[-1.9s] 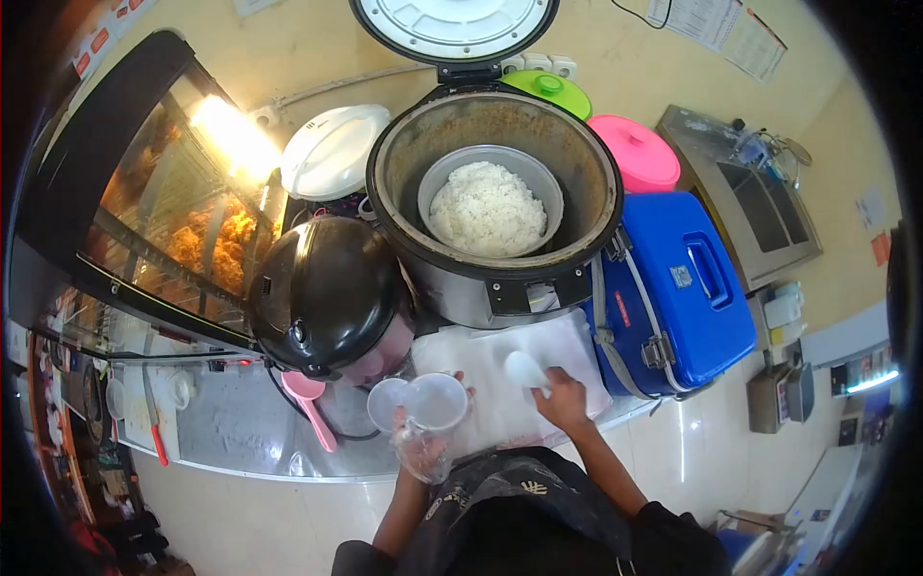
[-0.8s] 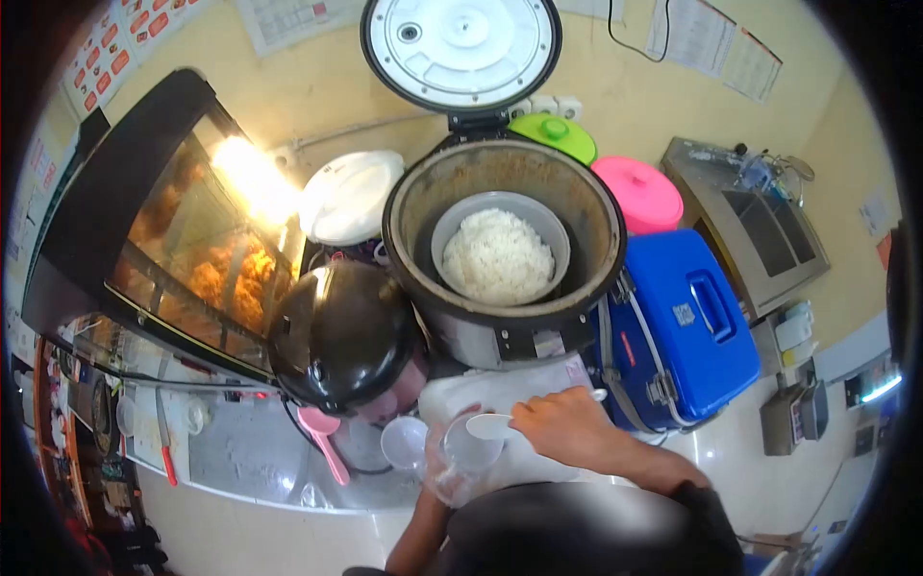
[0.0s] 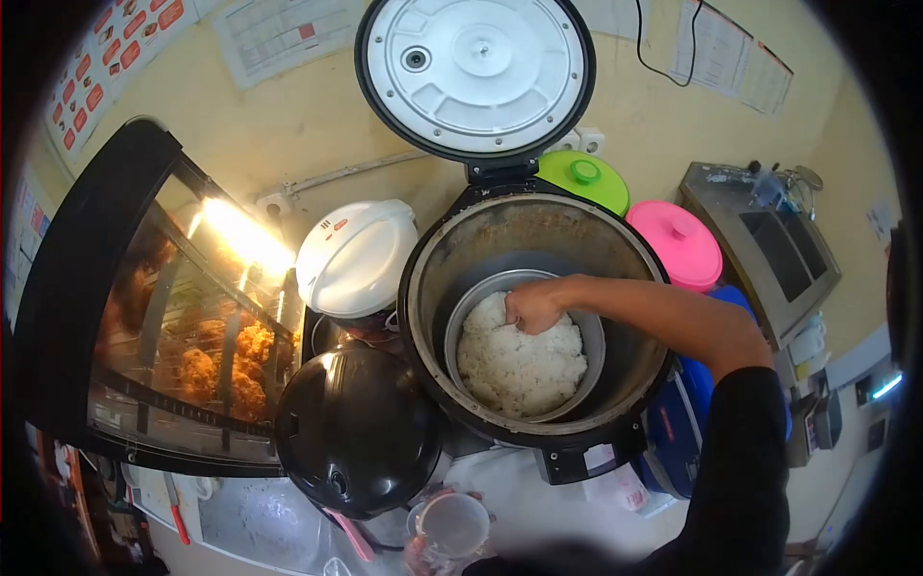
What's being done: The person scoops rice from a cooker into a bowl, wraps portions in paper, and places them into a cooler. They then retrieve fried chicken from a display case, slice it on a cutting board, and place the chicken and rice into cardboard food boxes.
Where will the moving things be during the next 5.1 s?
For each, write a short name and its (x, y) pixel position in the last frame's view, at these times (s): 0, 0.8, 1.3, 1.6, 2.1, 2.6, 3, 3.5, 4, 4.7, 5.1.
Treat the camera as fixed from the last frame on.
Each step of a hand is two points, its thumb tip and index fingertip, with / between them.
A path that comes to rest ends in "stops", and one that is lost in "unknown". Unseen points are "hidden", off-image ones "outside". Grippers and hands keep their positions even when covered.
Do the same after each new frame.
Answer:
white rice paddle: hidden (532, 314) (533, 237) (487, 259) (547, 323) (539, 304) (539, 304) (539, 304) (539, 304) (539, 304) (540, 253)
clear plastic cup: (454, 524) (518, 300) (473, 274) (490, 263) (419, 237) (382, 300) (322, 388) (326, 396) (470, 303) (488, 344) (488, 321)
gray metal pot of rice: (524, 347) (524, 347) (524, 347) (524, 347) (524, 347) (524, 347) (524, 342) (516, 342) (563, 336) (534, 339) (549, 300)
molded rice portion: hidden hidden (483, 261) (487, 268) (422, 238) (386, 299) (325, 388) (328, 397) (473, 303) (488, 344) (488, 321)
left hand: (398, 531)/(428, 477) (548, 359)/(546, 283) (452, 258)/(465, 254) (475, 254)/(493, 235) (393, 216)/(417, 206) (342, 312)/(363, 262) (263, 387)/(309, 330) (281, 401)/(326, 353) (440, 293)/(465, 267) (472, 314)/(465, 311) (463, 274)/(455, 275)
right hand: (530, 327)/(524, 331) (557, 300)/(558, 300) (569, 209)/(569, 209) (498, 265)/(536, 252) (571, 324)/(565, 316) (610, 301)/(618, 299) (573, 303)/(561, 295) (567, 295)/(567, 285) (585, 298)/(593, 285) (582, 317)/(581, 286) (606, 254)/(593, 232)

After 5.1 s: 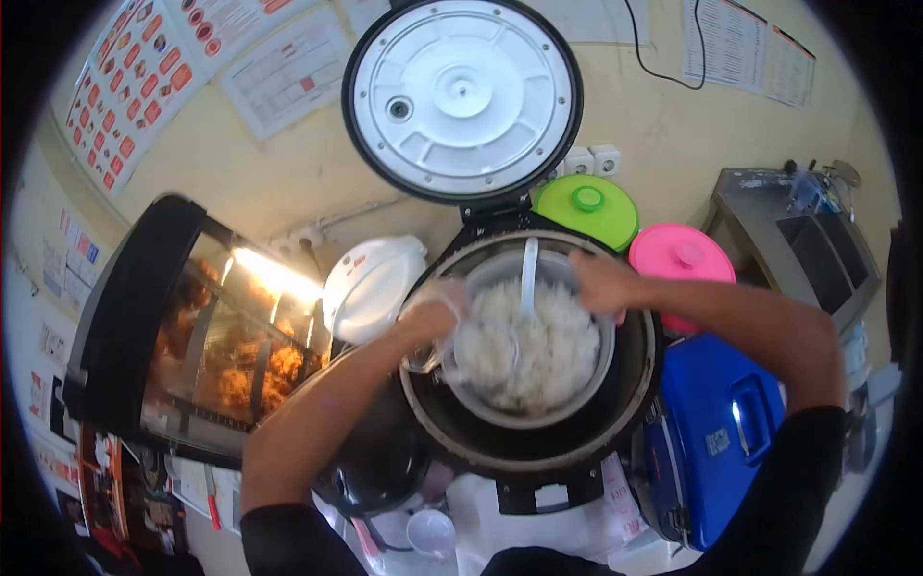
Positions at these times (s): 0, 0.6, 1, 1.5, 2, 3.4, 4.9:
white rice paddle: (528, 291) (316, 519) (384, 555) (390, 529) (393, 547) (396, 554) (348, 547)
clear plastic cup: (485, 353) (304, 561) outside (365, 555) (365, 556) (319, 555) (359, 548)
gray metal pot of rice: (529, 340) outside outside (387, 552) (377, 557) stops
molded rice portion: (485, 353) (304, 561) outside (365, 555) (367, 557) (318, 553) hidden
left hand: (461, 309)/(456, 310) (232, 517)/(229, 496) (341, 554)/(347, 543) (335, 523)/(337, 513) (351, 575)/(346, 543) (279, 566)/(286, 545) (316, 552)/(328, 535)
right hand: (589, 294)/(581, 269) (397, 460)/(425, 460) (426, 554)/(432, 553) (424, 540)/(435, 536) (405, 553)/(402, 547) (402, 562)/(405, 561) (326, 559)/(372, 554)

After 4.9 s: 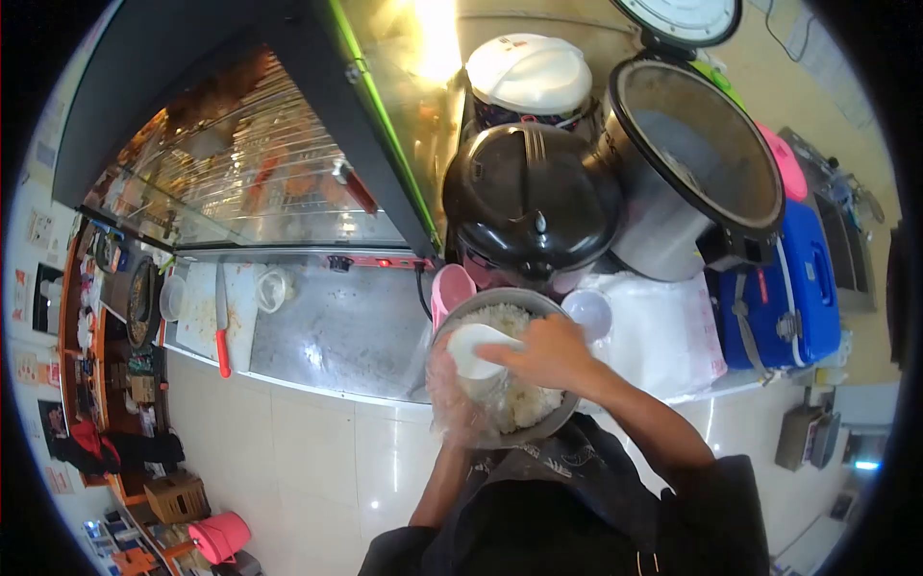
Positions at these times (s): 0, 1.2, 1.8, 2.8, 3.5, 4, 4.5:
white rice paddle: (483, 348) (497, 328) stops
clear plastic cup: (476, 360) (440, 431) (388, 532) (671, 339) (672, 339) (672, 333) (664, 332)
clear plastic cup: (586, 314) (586, 315) (362, 355) (383, 340) stops
molded rice portion: hidden (458, 429) (394, 548) hidden hidden hidden hidden
left hand: (447, 357)/(453, 334) (423, 447)/(445, 400) outside/(364, 523) (678, 367)/(690, 334) (635, 399)/(627, 356) (677, 361)/(667, 318) (628, 399)/(627, 368)
right hand: (481, 356)/(526, 351) (606, 348)/(602, 341) (390, 374)/(381, 372) (722, 359)/(717, 354) (670, 348)/(683, 318) (687, 345)/(695, 328) (651, 345)/(668, 337)

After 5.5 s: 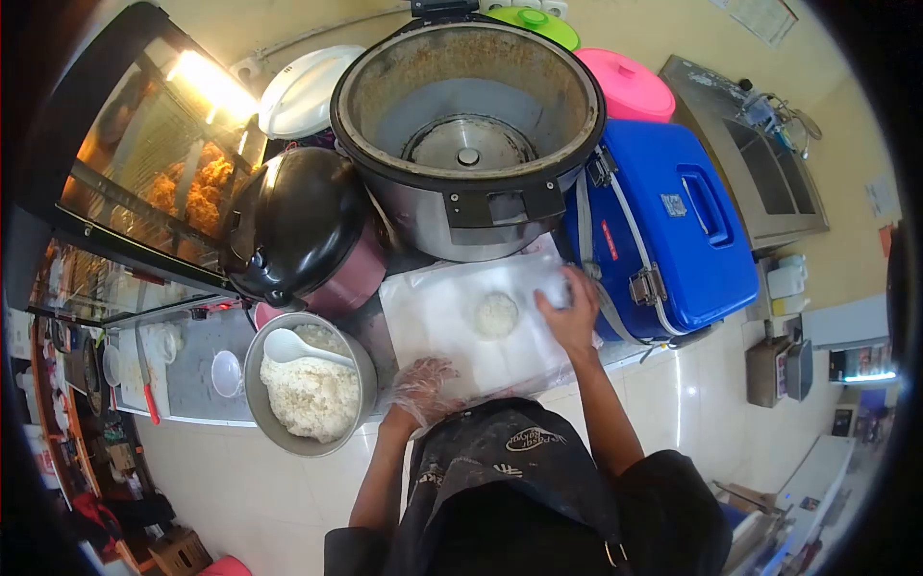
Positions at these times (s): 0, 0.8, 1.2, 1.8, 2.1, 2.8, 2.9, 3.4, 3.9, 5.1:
clear plastic cup: (554, 288) (575, 275) stops
white wrapping paper: (473, 325) (475, 325) (478, 325) (475, 325) (478, 323) (486, 343) (484, 343) (487, 333) (496, 327) (495, 336)
left hand: (464, 403)/(457, 374) (492, 380)/(480, 347) (481, 371)/(468, 352) (494, 368)/(485, 346) (482, 366)/(471, 356) (436, 346)/(432, 350) (426, 352)/(420, 354) (488, 369)/(489, 349) (494, 361)/(488, 351) (484, 345)/(490, 338)
right hand: (531, 301)/(552, 270) (546, 349)/(550, 345) (544, 338)/(544, 328) (544, 343)/(544, 340) (542, 336)/(542, 335) (539, 329)/(543, 328) (535, 330)/(540, 323) (502, 290)/(501, 270) (513, 289)/(506, 280) (495, 390)/(494, 351)

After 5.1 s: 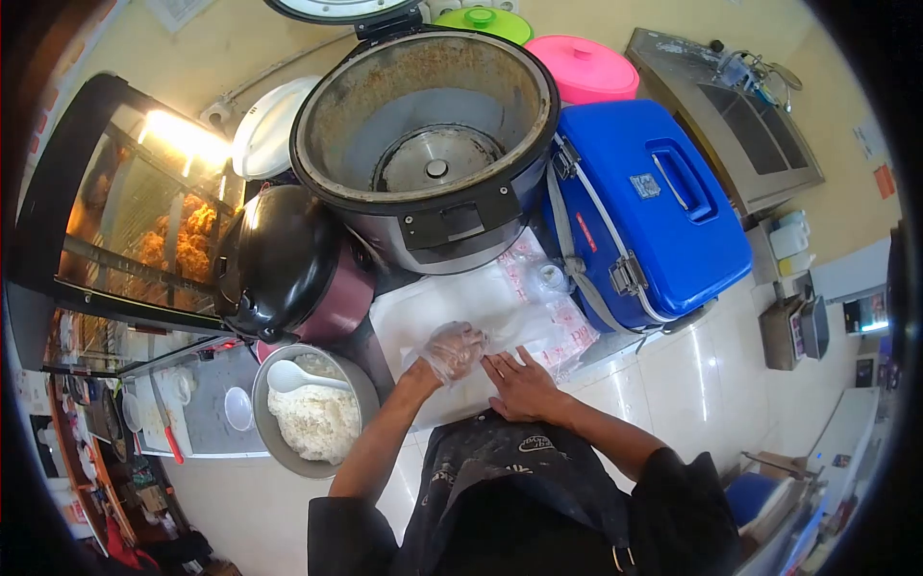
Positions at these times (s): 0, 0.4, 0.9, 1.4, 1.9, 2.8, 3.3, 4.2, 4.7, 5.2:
white wrapping paper: (487, 343) (488, 346) (488, 342) (491, 339) (490, 332) (441, 362) (527, 340) (548, 376) (630, 391) (728, 297)
blue cooler lid: (660, 200) (660, 200) (660, 200) (660, 200) (660, 200) (660, 200) (660, 200) (659, 198) (665, 201) (725, 136)
left hand: (476, 354)/(481, 346) (472, 363)/(466, 339) (459, 362)/(455, 346) (448, 373)/(464, 350) (464, 335)/(460, 331) (413, 345)/(444, 317) (462, 338)/(467, 314) (633, 263)/(657, 247) (651, 266)/(678, 259) (772, 168)/(776, 159)
right hand: (493, 397)/(487, 358) (518, 337)/(521, 319) (517, 337)/(516, 326) (530, 345)/(523, 338) (520, 308)/(520, 288) (437, 374)/(437, 339) (531, 347)/(545, 313) (542, 386)/(550, 356) (630, 400)/(630, 363) (713, 326)/(745, 286)

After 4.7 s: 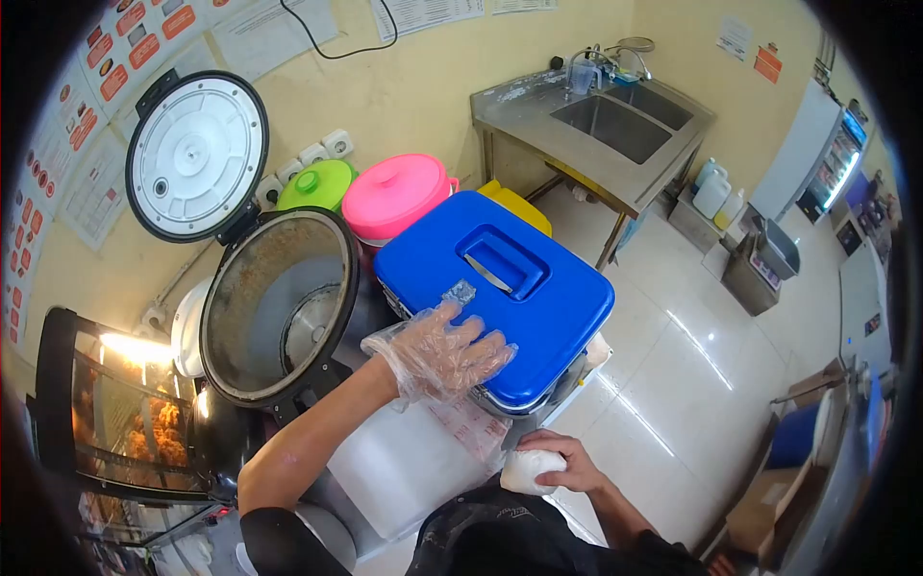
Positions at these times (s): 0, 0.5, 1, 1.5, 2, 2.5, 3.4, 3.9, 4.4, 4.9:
white rice paddle: (276, 526) (276, 526) (276, 526) (276, 526) (276, 526) (276, 526) (330, 495) (421, 382) (401, 464) (369, 467)
clear plastic cup: (437, 385) (437, 385) (437, 385) (437, 385) (437, 385) (437, 385) (437, 385) (429, 398) (388, 486) (388, 486)
gray metal pot of rice: (326, 539) (326, 539) (326, 539) (326, 539) (326, 539) (326, 539) (326, 539) (326, 539) (326, 539) (305, 547)
white wrapping paper: (532, 471) (554, 370) (514, 373) hidden hidden hidden hidden hidden hidden hidden
blue cooler lid: (495, 288) (514, 195) (520, 192) (490, 284) (479, 295) stops
left hand: (477, 371)/(504, 350) (535, 216)/(545, 198) (537, 214)/(538, 202) (467, 350)/(476, 328) (345, 511)/(337, 490) outside (272, 570)/(261, 566) outside outside outside
right hand: (536, 479)/(522, 447) (553, 402)/(566, 352) (517, 389)/(495, 374) (668, 488)/(619, 449) (676, 363)/(667, 354) (329, 526)/(323, 521) (342, 498)/(352, 496) (444, 390)/(445, 378) (416, 471)/(412, 453) (313, 517)/(325, 513)

